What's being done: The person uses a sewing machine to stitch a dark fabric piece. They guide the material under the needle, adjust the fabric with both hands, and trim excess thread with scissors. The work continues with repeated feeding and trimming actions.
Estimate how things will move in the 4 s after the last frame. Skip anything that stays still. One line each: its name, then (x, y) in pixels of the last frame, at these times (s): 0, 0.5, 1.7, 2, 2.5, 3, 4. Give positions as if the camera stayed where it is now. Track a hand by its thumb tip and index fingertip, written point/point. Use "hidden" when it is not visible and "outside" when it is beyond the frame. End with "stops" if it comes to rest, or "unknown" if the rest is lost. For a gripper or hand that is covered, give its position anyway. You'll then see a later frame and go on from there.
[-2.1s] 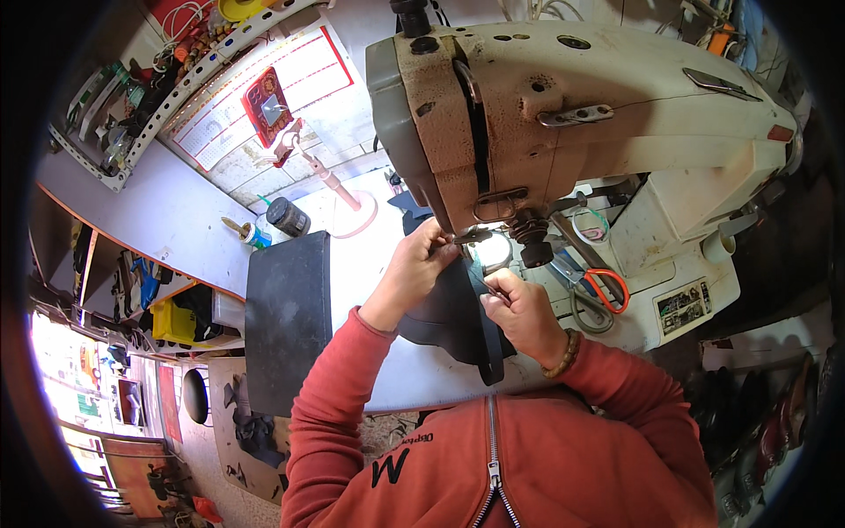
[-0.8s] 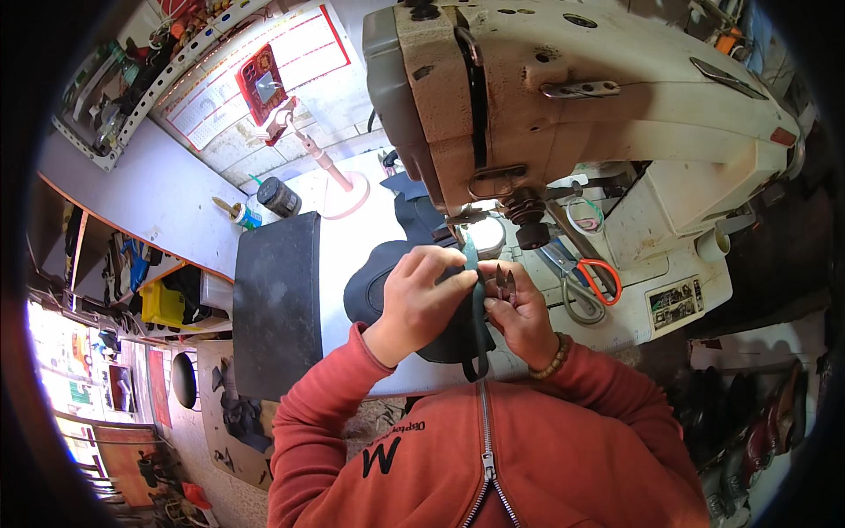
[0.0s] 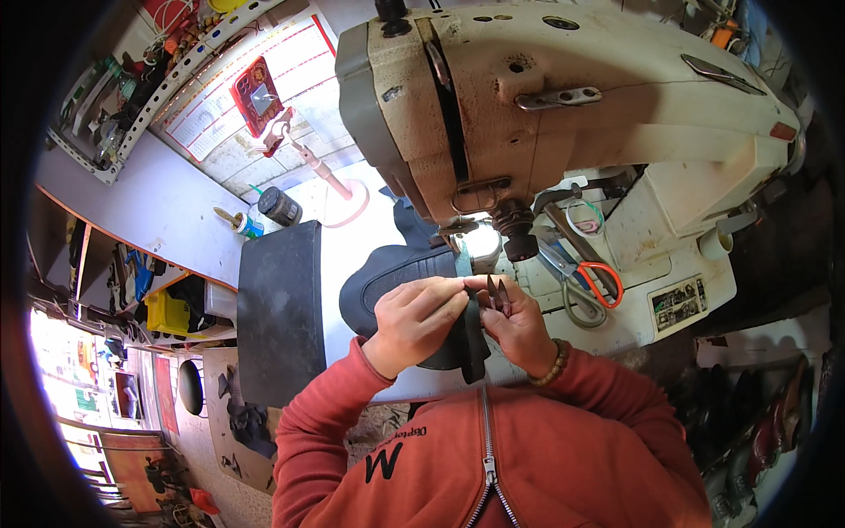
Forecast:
small metal thread snips: (499, 296) (496, 298) (496, 315) (491, 320) (486, 257) (481, 257) (486, 267)
left hand: (452, 302)/(464, 296) (452, 327)/(463, 306) (449, 326)/(470, 287) (450, 320)/(468, 289) (442, 318)/(466, 292) (448, 314)/(467, 292) (444, 312)/(463, 284)
right hand: (479, 311)/(467, 282) (479, 308)/(467, 297) (475, 321)/(467, 313) (474, 326)/(469, 315) (490, 268)/(494, 254) (494, 274)/(499, 273) (498, 278)/(499, 266)

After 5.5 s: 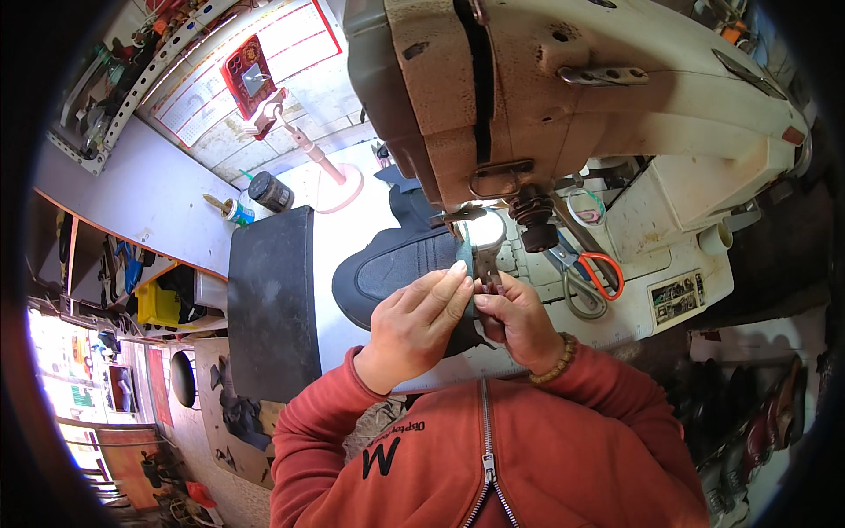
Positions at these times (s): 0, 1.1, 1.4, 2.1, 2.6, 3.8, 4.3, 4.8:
small metal thread snips: (491, 280) (488, 248) (485, 247) (486, 248) (486, 244) (487, 246) stops
right hand: (476, 294)/(475, 297) (496, 258)/(494, 245) (499, 258)/(498, 254) (502, 263)/(501, 257) (500, 261)/(504, 257) (502, 255)/(496, 244) (500, 258)/(492, 243) (503, 265)/(503, 259)

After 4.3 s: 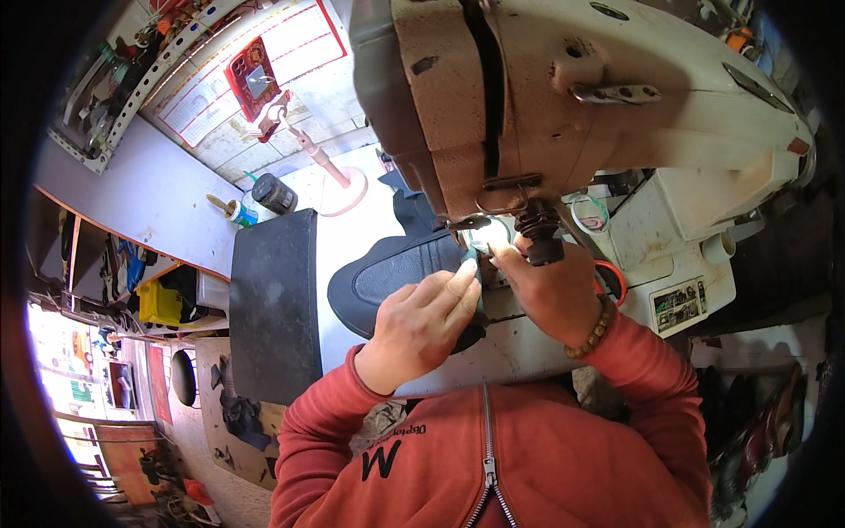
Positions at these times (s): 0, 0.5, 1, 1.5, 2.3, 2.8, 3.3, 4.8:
dark fabric shoe upper with edge binding: (392, 279) (393, 275) (395, 271) (395, 267) (412, 264) (410, 266) (400, 270) (416, 261)
small metal thread snips: (488, 255) (492, 260) (489, 256) (493, 259) (501, 276) (495, 272) stops
left hand: (453, 308)/(476, 285) (453, 310)/(475, 277) (448, 305)/(471, 273) (448, 297)/(470, 270) (444, 296)/(470, 274) (452, 298)/(472, 276) (454, 301)/(476, 281) (443, 285)/(468, 271)
right hand: (504, 266)/(497, 252) (507, 273)/(507, 268) (506, 269)/(506, 264) (503, 273)/(511, 269) (484, 286)/(471, 278) (482, 285)/(475, 287) (501, 274)/(504, 268) (508, 284)/(505, 258)

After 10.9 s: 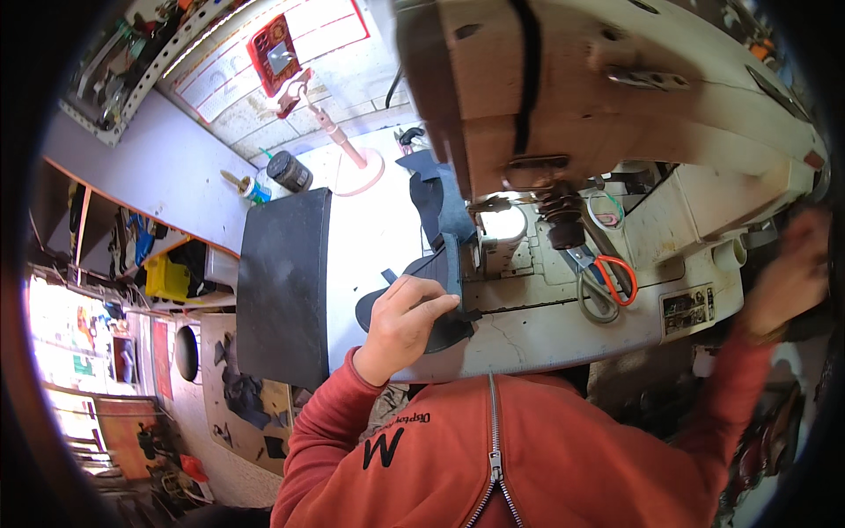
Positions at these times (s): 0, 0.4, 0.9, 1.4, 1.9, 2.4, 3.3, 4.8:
small metal thread snips: hidden (475, 281) (509, 307) (552, 301) stops
left hand: (432, 309)/(452, 296) (433, 315)/(452, 302) (457, 321)/(471, 307) (306, 472)/(388, 466) (242, 450)/(323, 467) (308, 452)/(374, 456) (503, 474)/(534, 447) (479, 306)/(478, 276)
right hand: (779, 209)/(780, 193) (478, 287)/(488, 288) (503, 318)/(514, 295) outside/(366, 467) (376, 509)/(330, 453) (397, 497)/(367, 492) (447, 420)/(454, 403) (486, 337)/(485, 282)

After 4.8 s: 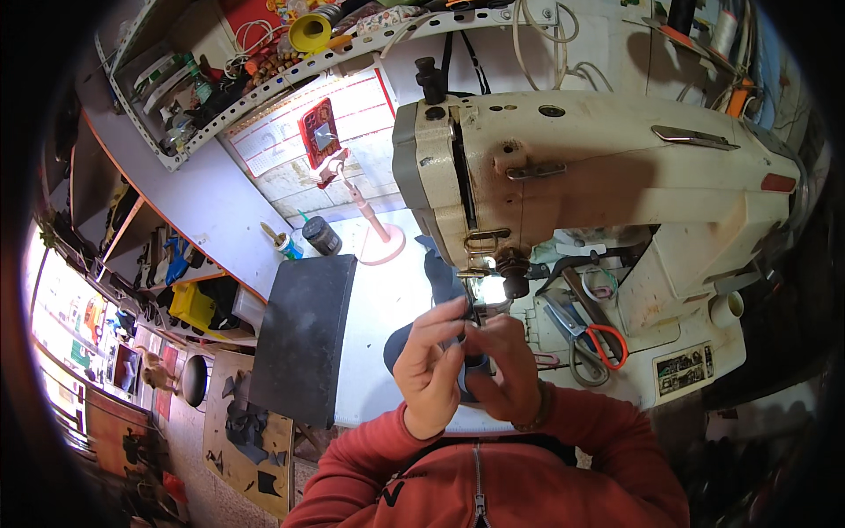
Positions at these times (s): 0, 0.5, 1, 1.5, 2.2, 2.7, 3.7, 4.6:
left hand: (459, 348)/(458, 323) (450, 374)/(459, 350) (476, 359)/(480, 353) (483, 365)/(486, 358) (462, 336)/(465, 331) (454, 272)/(454, 271) (461, 279)/(459, 281) (438, 289)/(441, 288)
right hand: (464, 375)/(463, 328) (487, 382)/(486, 346) (480, 335)/(465, 327) (484, 351)/(481, 348) (482, 361)/(465, 346) (494, 315)/(479, 290) (510, 307)/(505, 294) (509, 311)/(509, 298)

